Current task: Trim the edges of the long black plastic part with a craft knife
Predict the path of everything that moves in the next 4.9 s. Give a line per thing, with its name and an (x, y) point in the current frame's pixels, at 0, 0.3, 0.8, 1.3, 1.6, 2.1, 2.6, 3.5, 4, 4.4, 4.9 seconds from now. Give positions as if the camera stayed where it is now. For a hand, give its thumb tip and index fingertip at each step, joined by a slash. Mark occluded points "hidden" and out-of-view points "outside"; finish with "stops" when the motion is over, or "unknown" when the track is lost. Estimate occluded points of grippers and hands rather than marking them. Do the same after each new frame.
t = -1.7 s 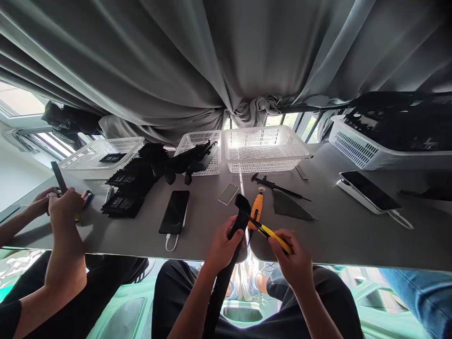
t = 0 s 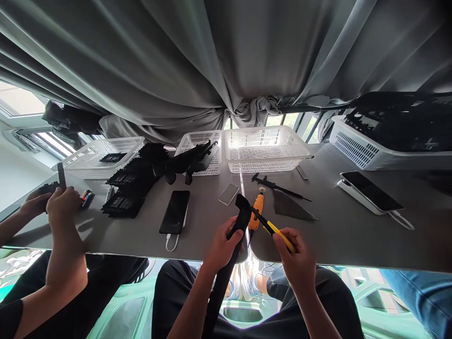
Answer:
long black plastic part: (225, 270) (225, 270) (226, 270) (225, 259) (229, 247) (230, 244) (229, 248) (230, 247) (229, 248) (230, 243) (230, 243)
yellow and black craft knife: (274, 230) (273, 229) (274, 226) (262, 209) (261, 207) (262, 205) stops
left hand: (246, 229)/(247, 221) (246, 229)/(247, 220) (245, 230)/(248, 221) (236, 233)/(229, 204) (229, 205)/(231, 202) (235, 193)/(245, 194) (235, 194)/(245, 196) (236, 194)/(246, 196) (236, 193)/(246, 199) (236, 194)/(246, 197) (234, 193)/(243, 195)
right hand: (275, 235)/(279, 235) (275, 235)/(279, 235) (275, 232)/(272, 222) (260, 209)/(259, 206) (260, 207)/(258, 206) (256, 206)/(260, 206) (259, 203)/(261, 206) stops

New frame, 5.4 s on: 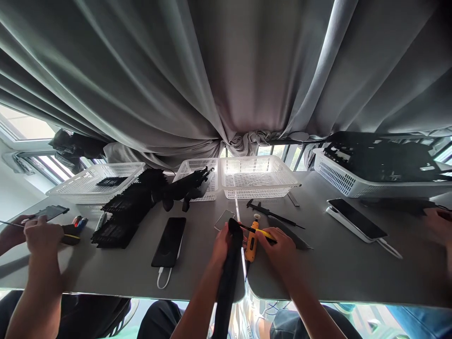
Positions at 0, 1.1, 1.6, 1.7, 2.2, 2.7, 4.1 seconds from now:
long black plastic part: (228, 281) (228, 282) (228, 284) (228, 284) (233, 281) (232, 280) (245, 278)
left hand: (230, 220)/(240, 225) (231, 220)/(244, 227) (233, 221)/(245, 226) (233, 221)/(244, 226) (236, 222)/(247, 227) (241, 227)/(246, 230) (240, 227)/(239, 225)

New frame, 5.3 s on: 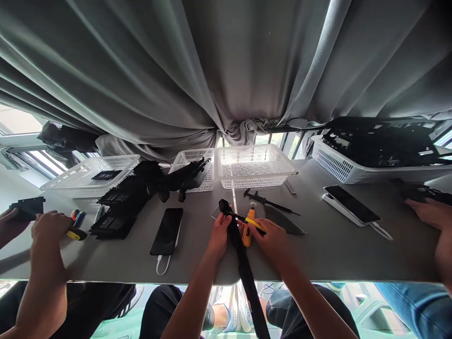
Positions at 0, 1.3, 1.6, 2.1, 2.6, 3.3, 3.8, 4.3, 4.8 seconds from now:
long black plastic part: (244, 264) (230, 269) stops
left hand: (234, 214)/(232, 208) (238, 218)/(240, 216) (240, 218)/(241, 223) (240, 219)/(242, 222) (240, 220)/(241, 224) (242, 221)/(241, 224) (242, 221)/(242, 221) stops
right hand: (250, 223)/(250, 223) (262, 222)/(251, 215) (262, 222)/(252, 213) (263, 220)/(254, 213) (263, 221)/(255, 214) (262, 220)/(254, 214) (263, 220)/(255, 215) (262, 220)/(255, 214) (259, 221)/(251, 213)

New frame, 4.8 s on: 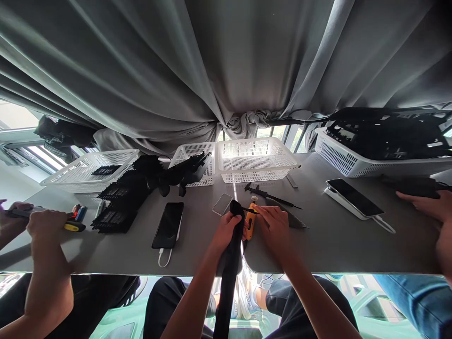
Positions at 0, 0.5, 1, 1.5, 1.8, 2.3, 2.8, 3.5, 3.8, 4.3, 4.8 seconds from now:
long black plastic part: (230, 265) (230, 265) (230, 265) (230, 266) (234, 264) (231, 262) (230, 262) (231, 262) (232, 262) (237, 256) (232, 249)
left hand: (245, 215)/(245, 213) (245, 215)/(245, 214) (246, 216)/(247, 216) (246, 217)/(248, 214) (239, 214)/(242, 209) (234, 211)/(240, 209) (235, 211)/(241, 211) (235, 208)/(240, 208) (235, 206)/(237, 212) (235, 210)/(231, 208) (234, 208)/(233, 209)

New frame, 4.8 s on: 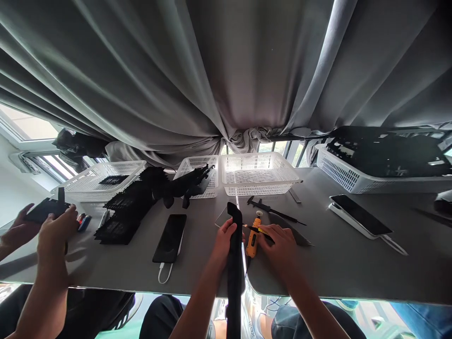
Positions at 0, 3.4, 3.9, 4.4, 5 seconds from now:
yellow and black craft knife: (258, 231) (255, 240) (271, 229) (263, 233) (263, 231)
right hand: (262, 231)/(257, 228) (252, 238)/(255, 240) (265, 227)/(269, 230) (259, 232)/(262, 234) (259, 231)/(263, 233)

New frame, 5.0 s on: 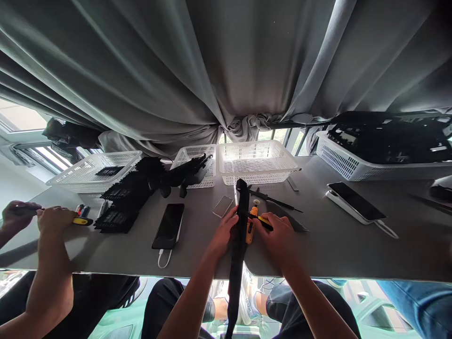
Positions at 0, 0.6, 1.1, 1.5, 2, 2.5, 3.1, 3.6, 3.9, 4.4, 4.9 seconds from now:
long black plastic part: (238, 249) (237, 249) (237, 248) (236, 248) (234, 249) (234, 245) (241, 239) (253, 236) (253, 236) (252, 236) (240, 245)
left hand: (240, 215)/(241, 206) (239, 215)/(240, 206) (239, 215)/(241, 206) (237, 214)/(240, 211) (242, 222)/(247, 215) (232, 214)/(237, 205) (235, 217)/(239, 208) (239, 215)/(240, 209) stops

